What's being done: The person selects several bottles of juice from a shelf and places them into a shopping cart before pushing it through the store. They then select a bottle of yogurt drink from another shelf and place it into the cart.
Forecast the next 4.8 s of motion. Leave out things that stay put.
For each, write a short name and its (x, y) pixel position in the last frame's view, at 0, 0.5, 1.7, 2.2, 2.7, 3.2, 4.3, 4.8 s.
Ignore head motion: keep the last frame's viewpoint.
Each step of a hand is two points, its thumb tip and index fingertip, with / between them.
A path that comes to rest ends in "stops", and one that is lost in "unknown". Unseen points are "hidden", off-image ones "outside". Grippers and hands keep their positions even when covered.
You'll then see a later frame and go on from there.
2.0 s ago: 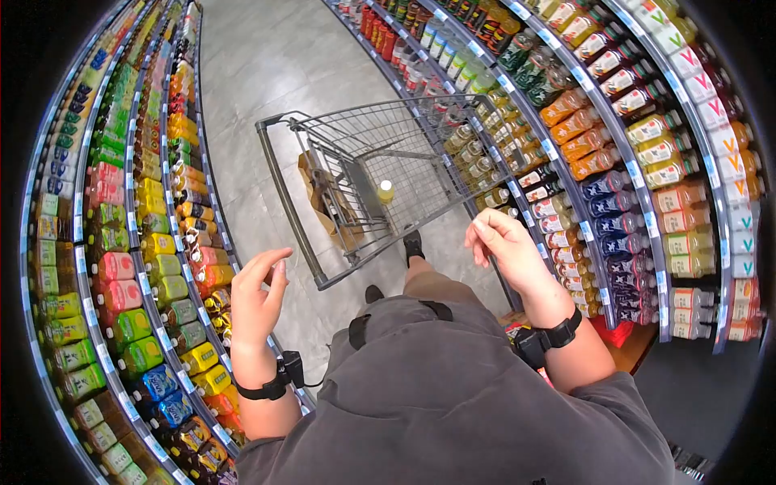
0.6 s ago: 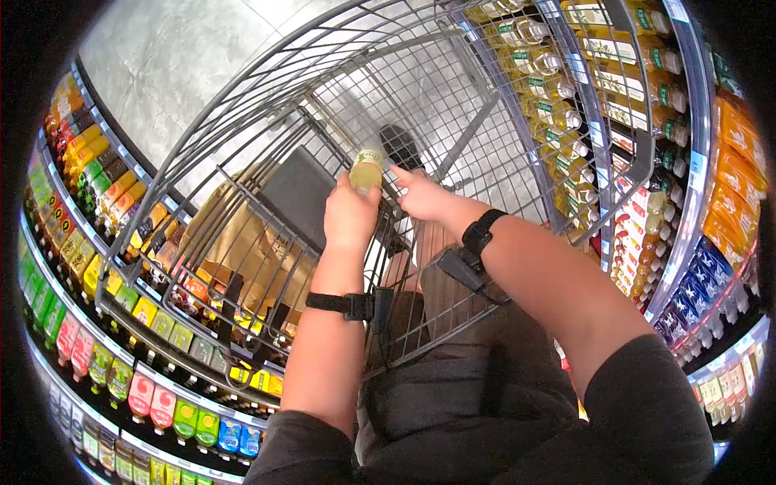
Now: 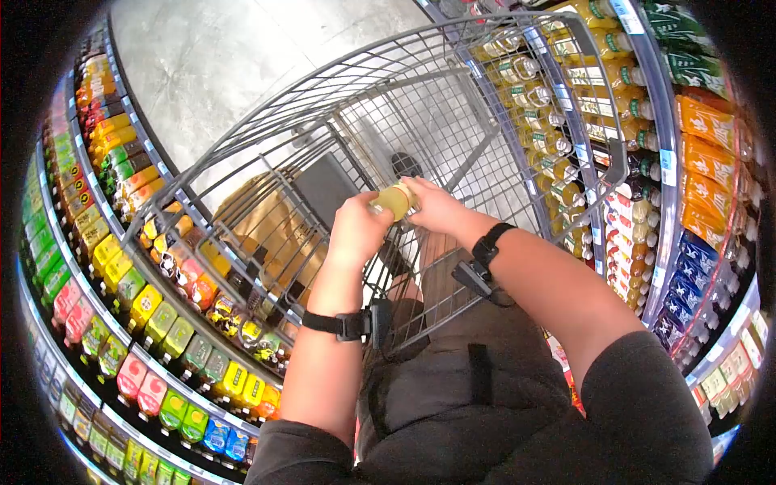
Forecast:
pale yellow juice bottle with white cap: (392, 202) (332, 394) outside (624, 481) (665, 450) (676, 433) (679, 420) (691, 418)
left hand: (384, 212)/(374, 195) (290, 429)/(258, 392) outside outside (650, 473)/(671, 455) (666, 454)/(682, 438) (692, 440)/(700, 427) (690, 448)/(702, 441)
right hand: (410, 220)/(405, 179) (382, 405)/(358, 360) outside outside (651, 475)/(660, 461) (663, 458)/(674, 443) (665, 440)/(679, 422) (672, 432)/(687, 421)

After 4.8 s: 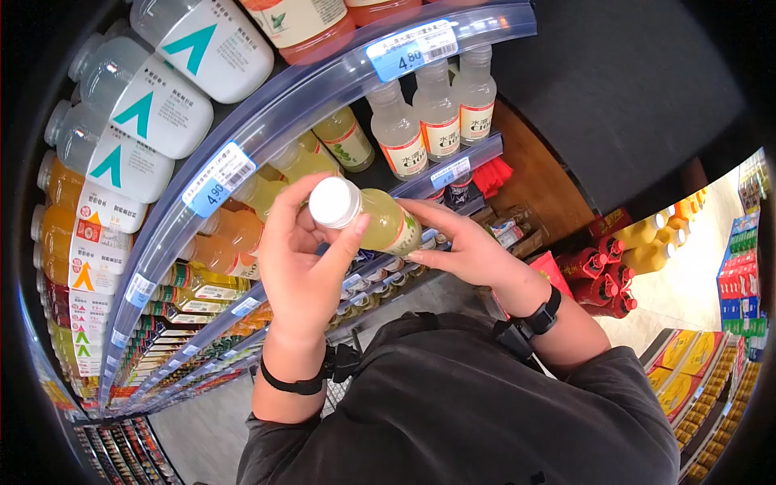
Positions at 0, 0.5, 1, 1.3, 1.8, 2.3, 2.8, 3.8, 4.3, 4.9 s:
pale yellow juice bottle with white cap: (373, 219) (354, 184) (358, 172) (360, 162) (364, 159) (357, 158) (357, 158) hidden hidden hidden
gray wire shopping cart: (337, 386) (337, 386) (337, 386) (337, 386) (337, 386) (337, 386) (337, 386) (337, 386) outside (324, 467)
left hand: (364, 222)/(329, 178) (348, 190)/(314, 150) (355, 176)/(324, 139) (344, 157)/(322, 124) (345, 131)/(326, 102) (343, 222)/(335, 201) (312, 434)/(312, 438) outside outside outside
right hand: (415, 261)/(399, 204) (422, 256)/(405, 192) (411, 251)/(393, 194) (426, 251)/(408, 198) (509, 254)/(500, 205) (526, 253)/(521, 254) (410, 319)/(411, 322) (355, 484)/outside (355, 462)/(360, 465) (346, 405)/(352, 402)

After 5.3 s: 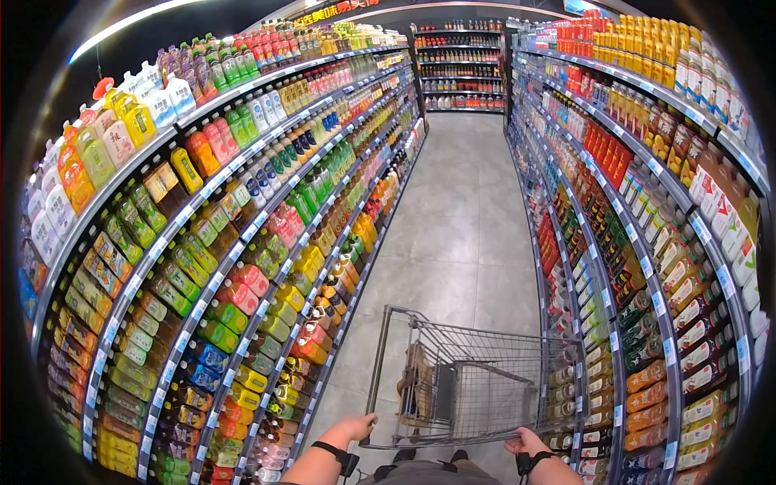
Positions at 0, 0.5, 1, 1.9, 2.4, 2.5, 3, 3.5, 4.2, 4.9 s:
gray wire shopping cart: (467, 388) (447, 370) (442, 338) (427, 271) (428, 241) (431, 235) (442, 203) (448, 176) (454, 152) (454, 130)
left hand: (372, 429)/(374, 422) (360, 428)/(359, 422) (411, 426)/(410, 417) (390, 341)/(396, 338) (397, 301)/(399, 300) (398, 292)/(399, 291) (406, 245)/(405, 247) (420, 206)/(419, 208) (432, 170)/(430, 172) (439, 140)/(439, 142)
right hand: (514, 432)/(513, 437) (503, 405)/(498, 408) (483, 381)/(483, 372) (464, 352)/(468, 353) (462, 309)/(467, 310) (461, 299)/(465, 301) (460, 251)/(464, 255) (466, 213)/(469, 217) (469, 172)/(471, 176) (469, 142)/(471, 145)

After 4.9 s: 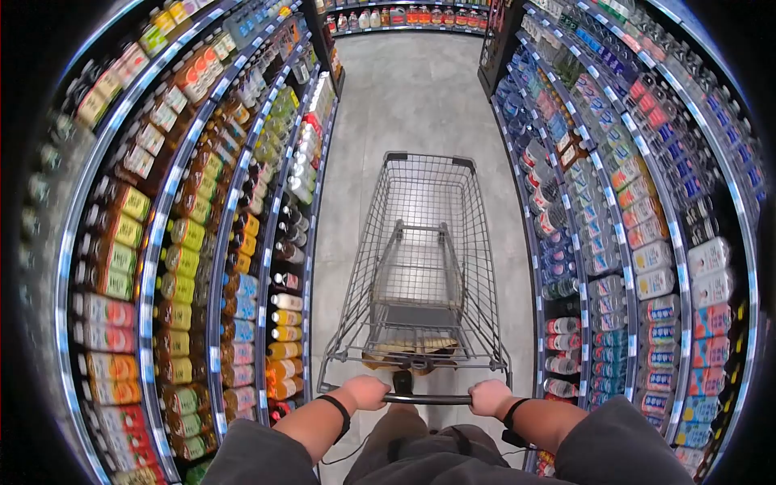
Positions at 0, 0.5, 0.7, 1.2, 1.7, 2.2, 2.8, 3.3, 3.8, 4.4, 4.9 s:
gray wire shopping cart: (420, 269) (425, 162) (424, 130) (418, 79) (416, 51) (417, 33) (426, 16) (436, 9) (450, 7) (480, 7) (503, 9)
left hand: (381, 402)/(379, 396) (382, 267)/(382, 264) (384, 217)/(380, 215) (385, 127)/(382, 128) (388, 78)/(385, 80) (395, 49)/(392, 51) (404, 23)/(403, 25) (413, 14)/(411, 15) (424, 7)/(423, 8) (448, 1)/(448, 3) (474, 2)/(474, 4)
right hand: (475, 403)/(477, 400) (473, 277)/(476, 277) (469, 220)/(472, 223) (454, 133)/(457, 136) (443, 82)/(446, 85) (441, 52)/(443, 55) (441, 28)/(443, 31) (444, 18)/(445, 20) (450, 12)/(451, 15) (467, 8)/(467, 10) (488, 10)/(488, 12)

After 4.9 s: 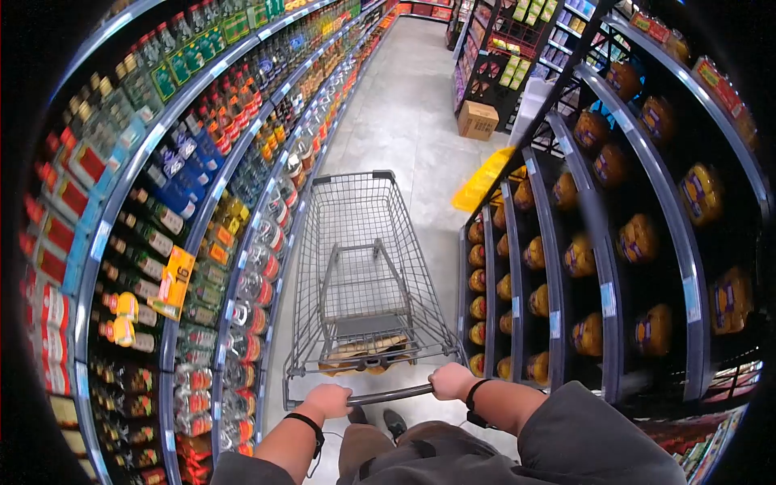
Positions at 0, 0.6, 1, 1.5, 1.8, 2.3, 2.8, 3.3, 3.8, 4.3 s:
gray wire shopping cart: (361, 285) (378, 184) (396, 143) (410, 111) (421, 97) (442, 96) (464, 94) (496, 97) (530, 108) (555, 115)
left hand: (349, 408)/(344, 401) (325, 277)/(324, 274) (325, 202)/(322, 204) (345, 147)/(339, 149) (367, 115)/(363, 118) (380, 99)/(376, 102) (405, 86)/(403, 88) (439, 82)/(438, 85) (476, 87)/(474, 89) (508, 92)/(506, 94)
right hand: (439, 388)/(440, 386) (418, 285)/(420, 285) (414, 220)/(416, 222) (418, 162)/(420, 166) (423, 143)/(426, 146) (428, 123)/(430, 129) (439, 114)/(440, 120) (462, 109)/(464, 115) (500, 111)/(499, 115) (530, 115)/(530, 119)

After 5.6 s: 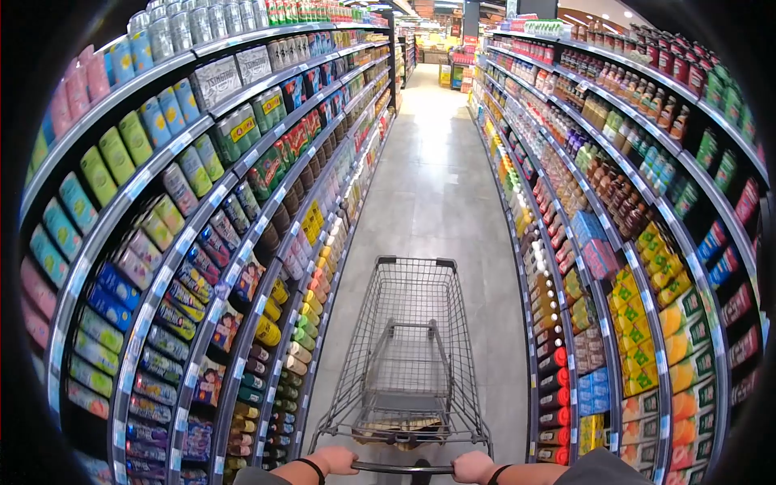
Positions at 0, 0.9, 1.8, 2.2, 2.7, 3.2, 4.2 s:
gray wire shopping cart: (409, 358) (428, 218) (436, 155) (439, 138) (440, 122) (437, 110) (442, 95)
left hand: (359, 472)/(354, 465) (388, 288)/(382, 289) (407, 184)/(401, 188) (414, 157)/(410, 161) (419, 136)/(415, 140) (421, 120)/(417, 122) (426, 100)/(423, 103)
right hand: (458, 474)/(460, 471) (464, 297)/(468, 300) (461, 191)/(464, 194) (460, 165)/(462, 168) (459, 140)/(460, 142) (455, 122)/(457, 125) (454, 102)/(454, 104)

